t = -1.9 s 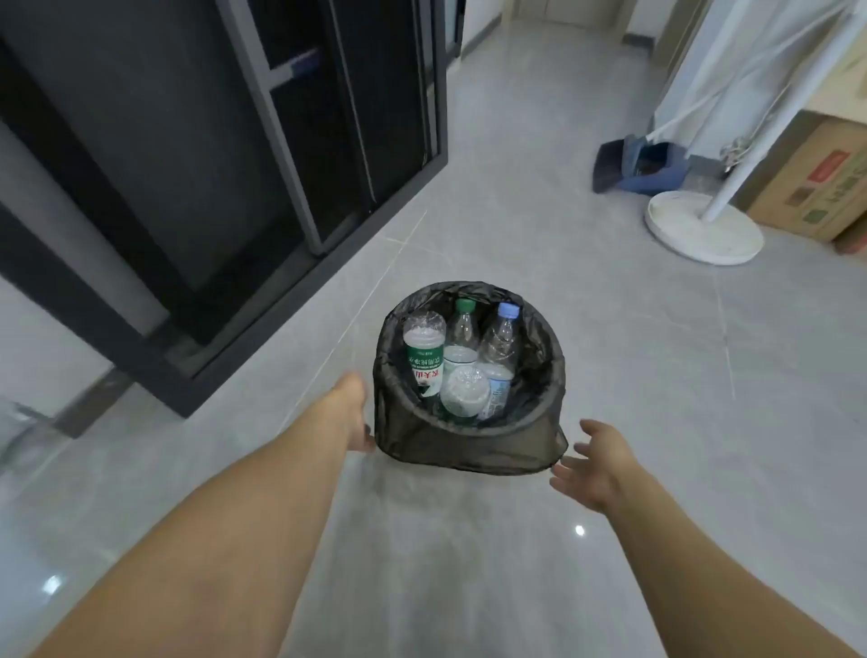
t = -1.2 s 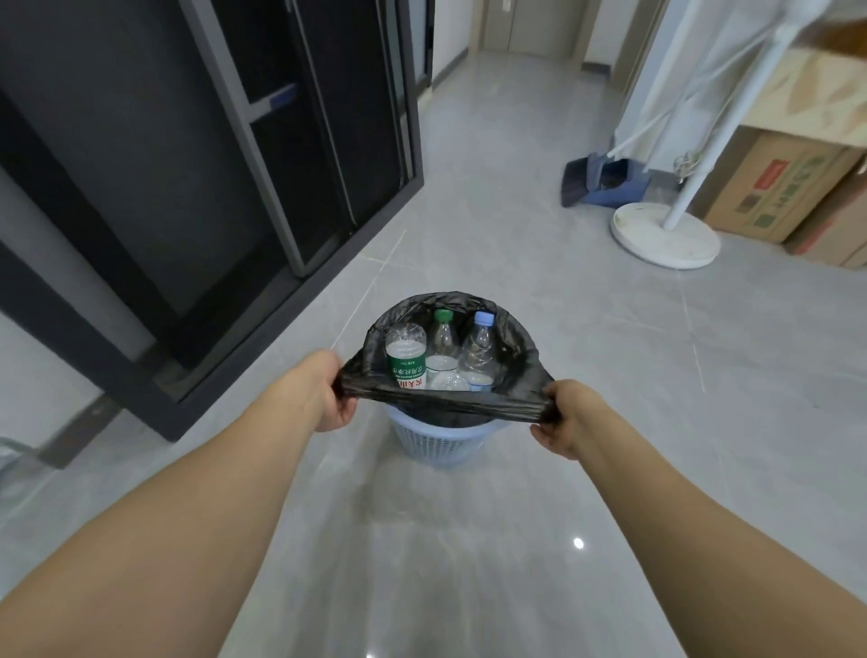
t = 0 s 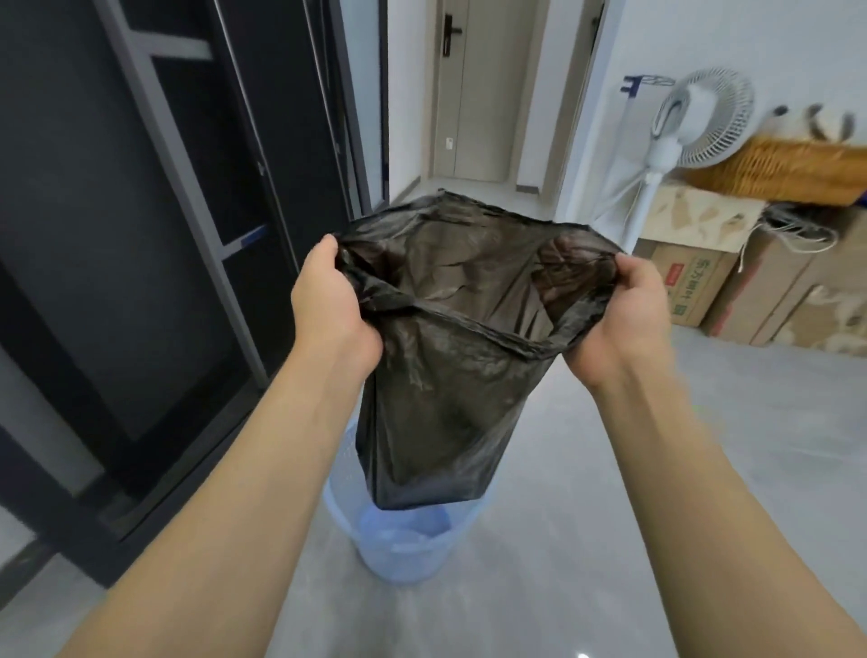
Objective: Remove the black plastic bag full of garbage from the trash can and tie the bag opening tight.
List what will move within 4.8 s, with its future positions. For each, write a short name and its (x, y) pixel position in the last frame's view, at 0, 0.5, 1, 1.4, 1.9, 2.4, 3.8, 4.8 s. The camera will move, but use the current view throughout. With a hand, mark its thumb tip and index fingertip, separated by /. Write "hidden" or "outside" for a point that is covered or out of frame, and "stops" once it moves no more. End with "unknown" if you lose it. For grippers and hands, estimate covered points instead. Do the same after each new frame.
black plastic garbage bag with bottles: (454, 346) (630, 468) (643, 556) (638, 580) (615, 598) (592, 596) (629, 635) (604, 606)
left hand: (339, 236)/(368, 231) (562, 321)/(575, 340) (567, 531)/(550, 525) (588, 546)/(580, 540) (604, 570)/(596, 563) (531, 588)/(516, 562) (554, 574)/(558, 584) (575, 583)/(584, 586)
right hand: (604, 259)/(562, 240) (760, 318)/(739, 329) (742, 441)/(720, 463) (708, 538)/(683, 473) (628, 565)/(595, 492) (617, 519)/(611, 514) (692, 639)/outside (623, 553)/(605, 519)

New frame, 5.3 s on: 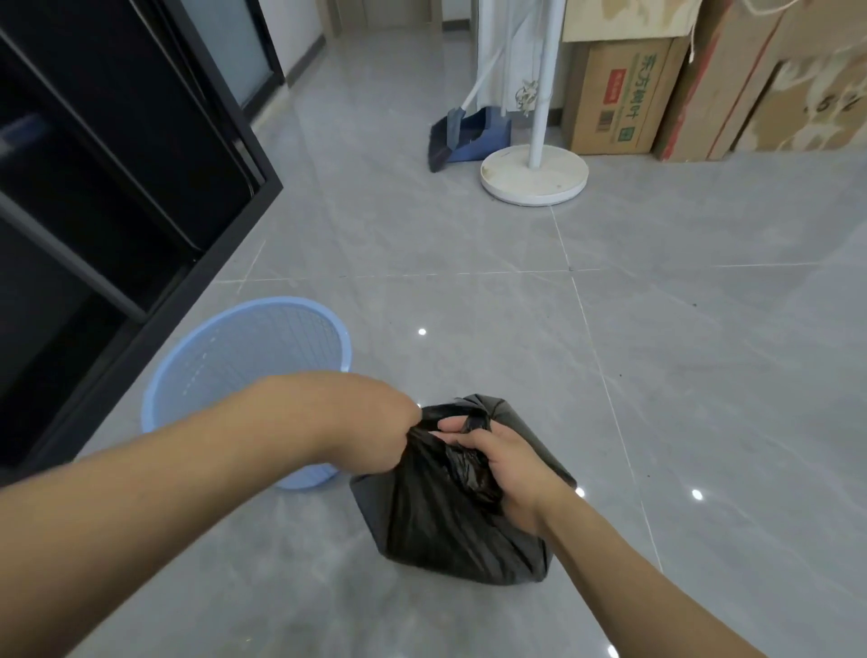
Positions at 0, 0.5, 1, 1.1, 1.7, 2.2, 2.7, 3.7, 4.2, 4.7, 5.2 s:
black plastic garbage bag with bottles: (458, 499) (411, 501) (421, 494) (413, 498) (415, 538) (406, 529) (418, 516) (425, 525) (429, 530) (440, 537) (421, 539)
left hand: (401, 429)/(394, 441) (440, 361)/(435, 369) (428, 370)/(435, 379) (430, 378)/(441, 385) (396, 404)/(404, 417) (396, 404)/(401, 423) (400, 413)/(412, 425) (392, 416)/(401, 431) (403, 415)/(415, 424) (430, 483)/(432, 473) (410, 457)/(414, 431)
right hand: (452, 437)/(437, 430) (443, 438)/(415, 454) (435, 447)/(411, 459) (432, 459)/(405, 464) (417, 498)/(411, 492) (447, 451)/(443, 457) (453, 450)/(444, 436) (447, 455)/(429, 451) (438, 461)/(416, 437) (442, 478)/(453, 477) (444, 447)/(449, 455)

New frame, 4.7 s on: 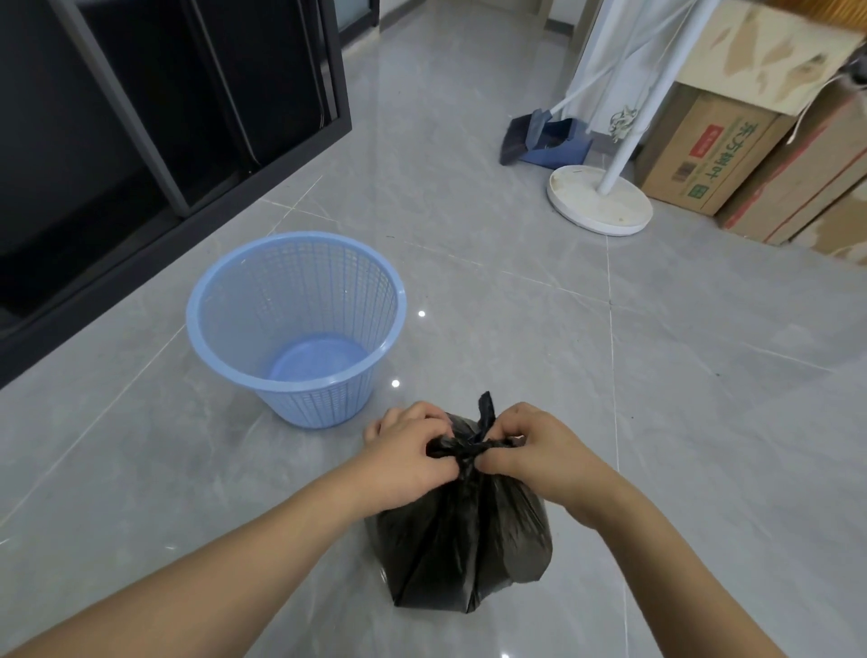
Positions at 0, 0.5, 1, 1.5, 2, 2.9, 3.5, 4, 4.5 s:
black plastic garbage bag with bottles: (458, 516) (443, 512) (466, 480) (462, 490) (464, 494) (467, 482) (469, 483) (471, 482) (467, 491)
left hand: (460, 463)/(459, 453) (449, 432)/(459, 409) (458, 443)/(449, 440) (448, 432)/(447, 443) (433, 420)/(433, 425) (476, 419)/(474, 425) (471, 422)/(480, 435) (487, 423)/(475, 417) (456, 434)/(470, 424)
right hand: (477, 461)/(486, 464) (489, 433)/(493, 442) (510, 406)/(487, 411) (508, 433)/(528, 435) (511, 435)/(492, 434) (515, 414)/(488, 400) (509, 430)/(501, 404) (515, 411)/(505, 412) (521, 409)/(511, 420)

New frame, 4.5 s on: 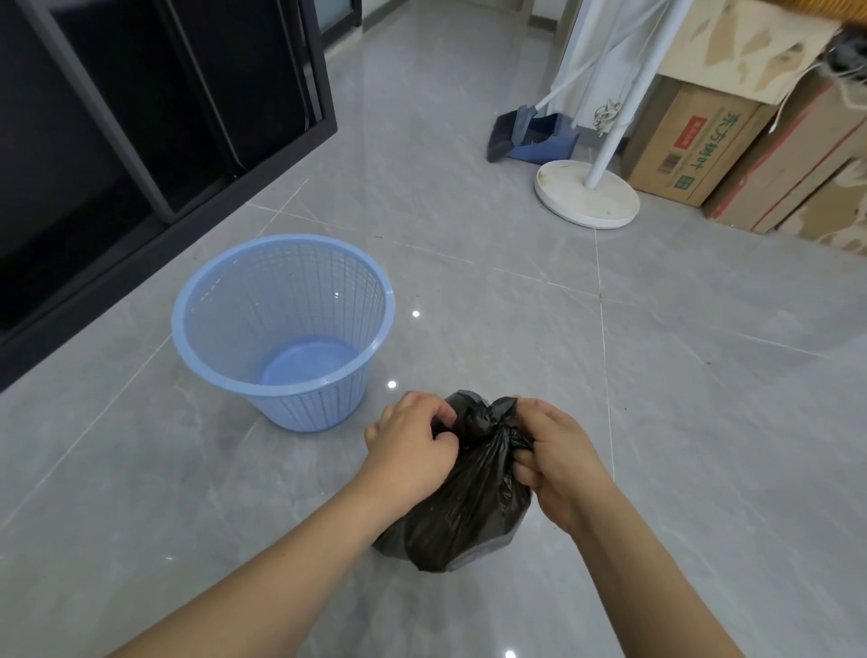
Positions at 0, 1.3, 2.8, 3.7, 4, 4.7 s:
black plastic garbage bag with bottles: (461, 488) (446, 500) (461, 492) (474, 514) stops
left hand: (447, 432)/(461, 421) (460, 440)/(457, 432) (411, 383)/(419, 391) (463, 472)/(443, 492) (461, 441)/(413, 464) (432, 463)/(443, 472)
right hand: (512, 404)/(502, 415) (507, 447)/(492, 431) (533, 436)/(514, 446) (505, 426)/(524, 463) (520, 419)/(547, 459) (506, 453)/(539, 472)

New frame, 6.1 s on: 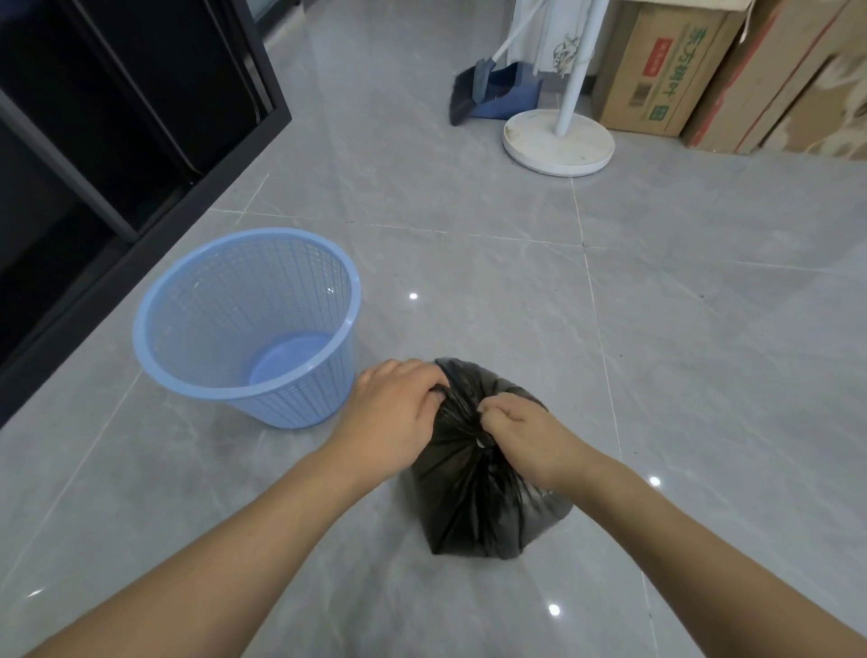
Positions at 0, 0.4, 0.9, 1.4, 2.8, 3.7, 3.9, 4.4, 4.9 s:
black plastic garbage bag with bottles: (481, 468) (485, 459) (486, 449) (482, 468) (467, 473) (477, 474) stops
left hand: (437, 387)/(447, 389) (417, 384)/(434, 393) (435, 382)/(449, 393) (445, 372)/(449, 387) (454, 432)/(447, 445) (463, 420)/(465, 398) (478, 416)/(475, 420) (434, 410)/(428, 429) (463, 415)/(444, 418)
right hand: (484, 416)/(496, 439) (475, 438)/(485, 433) (508, 411)/(502, 402) (501, 419)/(482, 400) (509, 429)/(525, 426) (510, 420)/(502, 395) (504, 420)/(497, 395) (518, 410)/(506, 413) (513, 436)/(504, 430)

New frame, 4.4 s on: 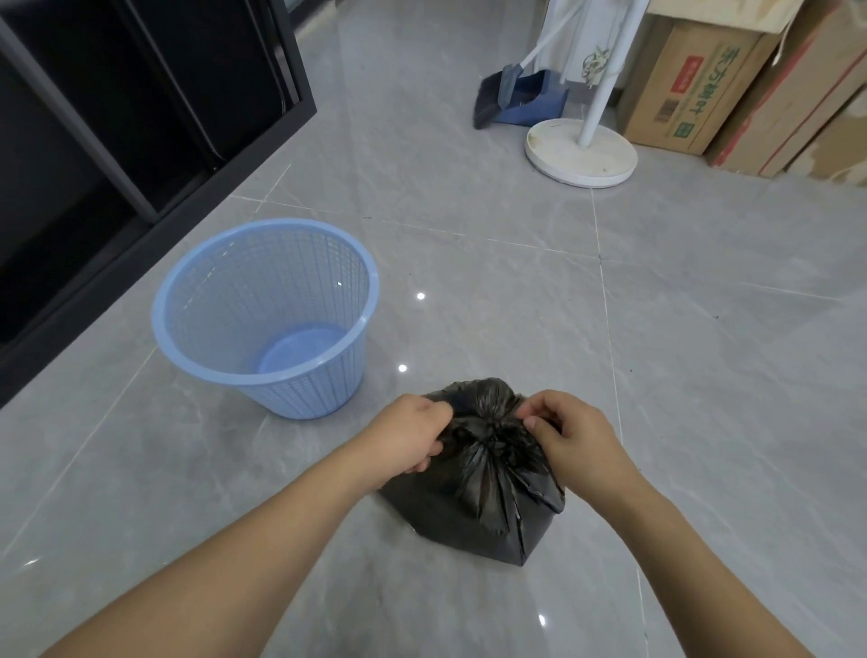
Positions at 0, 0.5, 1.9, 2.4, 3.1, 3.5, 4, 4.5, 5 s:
left hand: (444, 411)/(438, 430) (473, 419)/(453, 421) unknown
right hand: (528, 418)/(517, 420) (522, 444)/(513, 437) unknown

